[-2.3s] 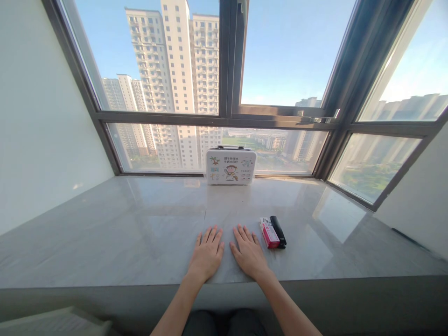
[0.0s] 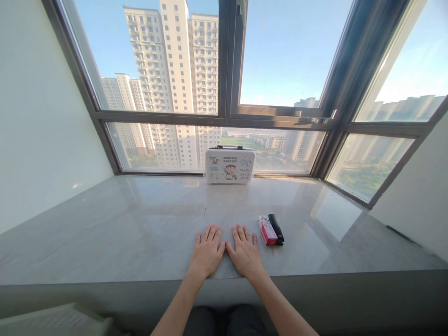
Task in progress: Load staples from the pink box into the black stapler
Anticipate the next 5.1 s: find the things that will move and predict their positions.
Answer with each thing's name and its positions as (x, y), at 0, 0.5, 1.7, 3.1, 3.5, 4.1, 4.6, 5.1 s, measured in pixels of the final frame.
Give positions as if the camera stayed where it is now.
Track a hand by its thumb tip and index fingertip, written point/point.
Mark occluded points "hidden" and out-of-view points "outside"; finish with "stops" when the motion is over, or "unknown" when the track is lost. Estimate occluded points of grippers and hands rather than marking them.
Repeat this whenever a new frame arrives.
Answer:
black stapler: (277, 230) (277, 230) (277, 230) (232, 226) (239, 230) (239, 230) (240, 231) (243, 225)
pink staple box: (270, 232) (270, 232) (270, 232) (219, 231) (214, 230) (191, 237) (189, 243) (189, 243)
pink staple box: hidden hidden hidden hidden hidden (217, 236) (219, 232) (232, 246)
small white cartoon box: (263, 220) (263, 220) (263, 220) (221, 219) stops

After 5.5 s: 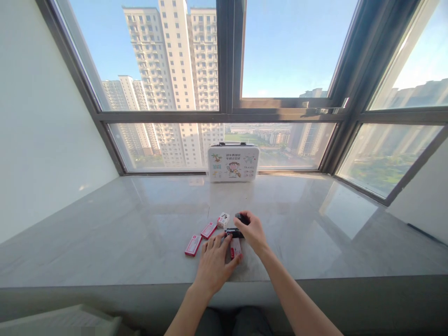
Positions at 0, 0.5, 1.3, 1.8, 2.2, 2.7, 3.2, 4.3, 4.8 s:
black stapler: (238, 227) (249, 231) (249, 231) (248, 228) (249, 227) (247, 230) (247, 230) (236, 231) (236, 232)
pink staple box: (235, 248) (232, 250) (243, 251) (237, 248) (235, 249) (236, 250) (240, 250) (228, 250) (204, 245)
left hand: (239, 254)/(235, 236) (231, 259)/(234, 242) (233, 257)/(230, 238) (232, 256)/(231, 243) (231, 257)/(229, 245) (231, 253)/(225, 247) (232, 243)/(233, 249) (233, 256)/(230, 253) (205, 247)/(204, 230)
right hand: (237, 219)/(237, 218) (278, 237)/(277, 235) (255, 239)/(256, 241) (233, 230)/(233, 230) (230, 236)/(230, 237) (244, 245)/(244, 245) (255, 241)/(264, 253) (236, 234)/(237, 227) (237, 235)/(239, 228)

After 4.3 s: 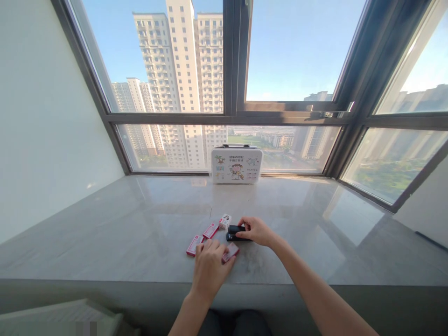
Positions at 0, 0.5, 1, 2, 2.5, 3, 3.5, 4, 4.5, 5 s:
black stapler: (238, 232) (238, 233) (238, 234) (238, 233) (239, 234) (238, 234) (238, 234) (245, 240) (243, 237) (195, 232)
pink staple box: (211, 231) (209, 232) (214, 238) (215, 244) (190, 234) (186, 232) (192, 232) (198, 232) (219, 223) (183, 223)
pink staple box: (230, 251) (206, 246) (210, 251) (236, 259) (199, 258) (176, 250) (189, 254) (202, 247) (226, 235) (210, 236)
small white cartoon box: (225, 221) (225, 221) (225, 221) (225, 221) (225, 221) (225, 221) (225, 221) (225, 221) (228, 223) (190, 223)
left hand: (234, 257)/(231, 255) (207, 247)/(206, 231) (214, 253)/(212, 230) (241, 259)/(226, 237) (203, 256)/(194, 233) (181, 249)/(179, 230) (194, 253)/(188, 231) (206, 244)/(203, 225) (226, 234)/(228, 221) (185, 233)/(190, 223)
right hand: (238, 236)/(239, 229) (238, 237)/(241, 230) (238, 236)/(242, 231) (238, 235)/(244, 232) (239, 236)/(245, 232) (239, 236)/(245, 233) (238, 236)/(244, 233) (242, 237)/(246, 236) (244, 233)/(240, 234) (194, 233)/(193, 229)

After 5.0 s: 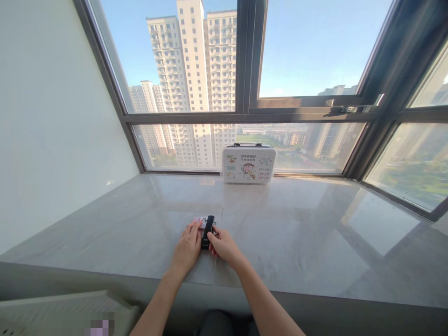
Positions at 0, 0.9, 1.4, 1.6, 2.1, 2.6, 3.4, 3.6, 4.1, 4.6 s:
black stapler: (208, 231) (206, 229) (206, 229) (206, 229) (206, 229) (206, 229) (206, 229) (206, 229) (205, 227) (246, 234)
pink staple box: (223, 236) (196, 236) stops
left hand: (199, 232)/(203, 222) (254, 244)/(252, 227) (251, 232)/(248, 219) (250, 232)/(248, 220) unknown
right hand: (208, 232)/(206, 228) (267, 241)/(268, 226) stops

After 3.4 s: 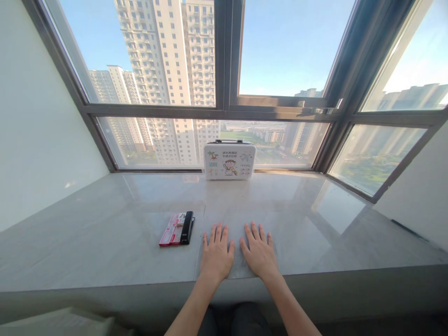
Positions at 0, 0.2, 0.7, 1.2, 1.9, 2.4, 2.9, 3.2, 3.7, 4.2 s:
black stapler: (187, 228) (187, 228) (186, 225) (227, 229) (236, 223) stops
pink staple box: (176, 236) (176, 236) (176, 236) (176, 236) (176, 237) (221, 248) (233, 243) (223, 244) (231, 243) (232, 245)
left hand: (232, 242)/(229, 227) (231, 244)/(229, 228) (223, 276)/(227, 256) (231, 252)/(232, 235) (199, 237)/(194, 224) (218, 253)/(222, 240) (222, 249)/(222, 232) (221, 249)/(222, 232) (219, 243)/(218, 231) (213, 231)/(210, 225)
right hand: (244, 240)/(247, 225) (241, 237)/(246, 225) (180, 224)/(190, 212) (227, 231)/(222, 222) (265, 228)/(263, 225) (229, 239)/(231, 248) (239, 237)/(239, 236) (232, 243)/(228, 244) (244, 244)/(242, 235) (230, 245)/(230, 239)

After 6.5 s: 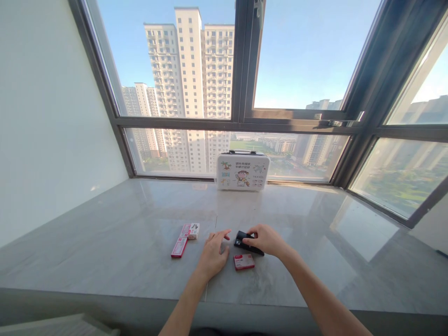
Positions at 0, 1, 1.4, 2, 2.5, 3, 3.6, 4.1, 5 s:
black stapler: (248, 243) (258, 259) (256, 259) (257, 258) (259, 257) (257, 257) (258, 258) (257, 259) (255, 253)
pink staple box: (179, 247) (179, 247) (181, 247) (231, 263) (247, 264) (247, 264) hidden hidden hidden
pink staple box: (185, 231) (185, 231) (185, 231) (185, 231) (185, 231) (188, 249) (248, 263) (247, 263) (244, 258)
pink staple box: (244, 261) (250, 267) (254, 275) (254, 275) (254, 275) (254, 275) (254, 278) (254, 280) (251, 274)
small white cartoon box: (194, 231) (194, 231) (194, 231) (194, 231) (194, 231) (194, 231) (194, 231) (199, 231) (239, 239)
left hand: (227, 249)/(233, 233) (245, 284)/(247, 254) (178, 255)/(181, 239) (235, 278)/(231, 251) (229, 245)/(229, 236) (193, 258)/(190, 254) (257, 280)/(254, 252) (203, 226)/(195, 236) (244, 240)/(237, 256)
right hand: (246, 240)/(250, 241) (259, 252)/(249, 254) (266, 251)/(259, 248) (262, 255)/(258, 250) (261, 253)/(256, 251) (261, 253)/(257, 251) (260, 253)/(254, 253) (254, 285)/(265, 251) (251, 279)/(251, 261)

